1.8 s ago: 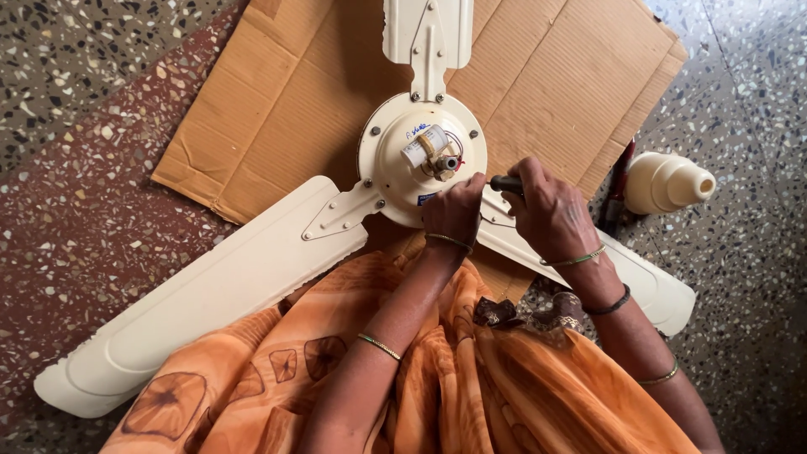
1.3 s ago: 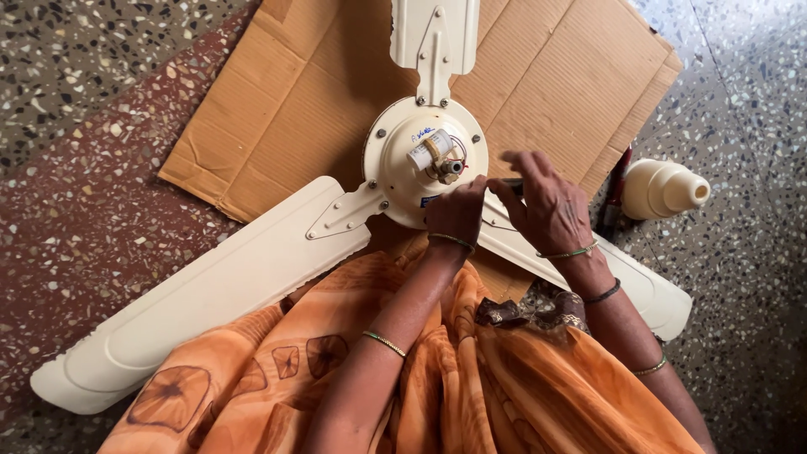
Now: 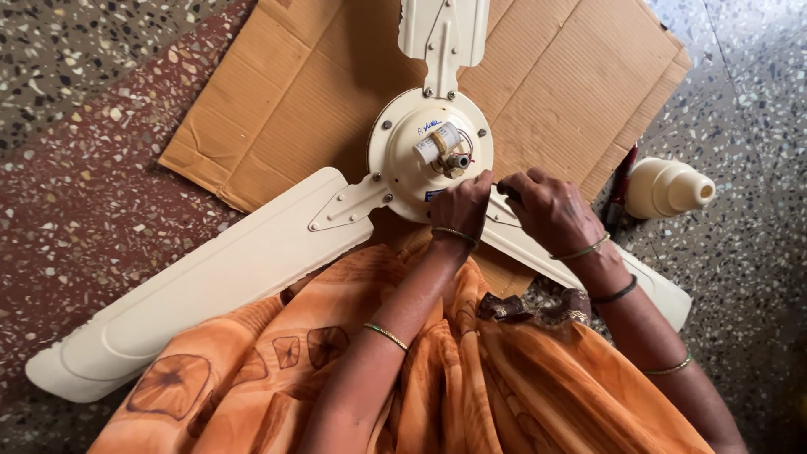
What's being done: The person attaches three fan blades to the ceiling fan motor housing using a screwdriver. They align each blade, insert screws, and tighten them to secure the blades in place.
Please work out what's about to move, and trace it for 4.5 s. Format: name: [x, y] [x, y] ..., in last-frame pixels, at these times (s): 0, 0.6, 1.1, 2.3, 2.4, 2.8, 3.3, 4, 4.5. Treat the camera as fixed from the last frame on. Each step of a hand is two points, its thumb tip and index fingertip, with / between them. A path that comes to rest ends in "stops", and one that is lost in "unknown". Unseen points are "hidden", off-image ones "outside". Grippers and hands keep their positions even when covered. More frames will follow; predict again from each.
right hand: [506, 200]/[508, 186] [499, 195]/[512, 189] [504, 188]/[516, 205] [500, 197]/[513, 198] [500, 195]/[514, 203] [499, 197]/[510, 189] [495, 191]/[512, 190] [502, 189]/[510, 182] [503, 191]/[514, 184]

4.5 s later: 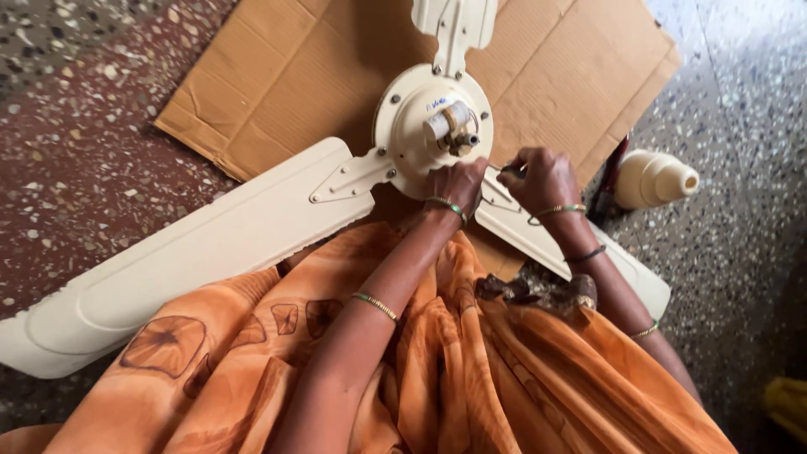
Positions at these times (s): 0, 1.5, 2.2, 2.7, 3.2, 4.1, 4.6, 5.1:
black-handled screwdriver: [512, 170] [504, 188] [507, 188] [505, 185] [505, 184] [504, 180] [500, 179] [501, 188]
right hand: [502, 177]/[514, 170] [493, 195]/[506, 184] [497, 186]/[507, 193] [500, 186]/[519, 187] [500, 187]/[519, 187] [505, 191]/[522, 177] [505, 182]/[518, 179] [502, 196]/[513, 185]

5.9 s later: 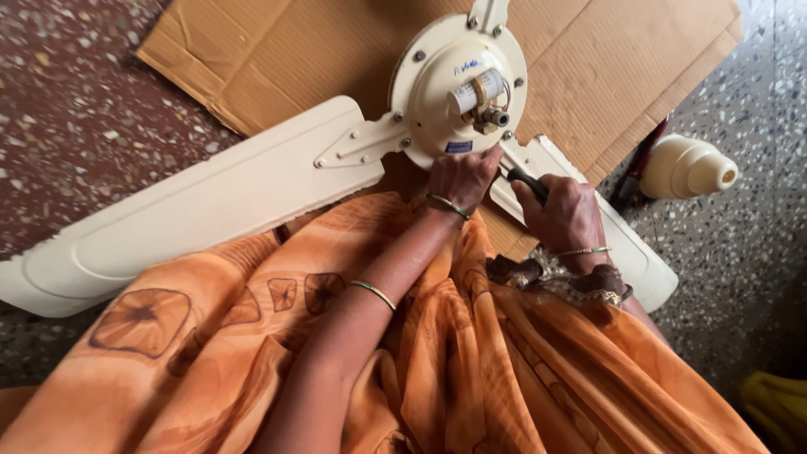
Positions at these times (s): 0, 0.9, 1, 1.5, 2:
black-handled screwdriver: [525, 182] [511, 165] [511, 163] [524, 164] [535, 175]
left hand: [486, 154]/[492, 151] [488, 152]/[493, 139] [489, 151]/[493, 139] [491, 151]/[491, 151] [480, 152]/[506, 126]
right hand: [515, 188]/[536, 201] [506, 172]/[521, 166] [505, 170]/[521, 167] [511, 167]/[525, 164] [518, 181]/[534, 177]

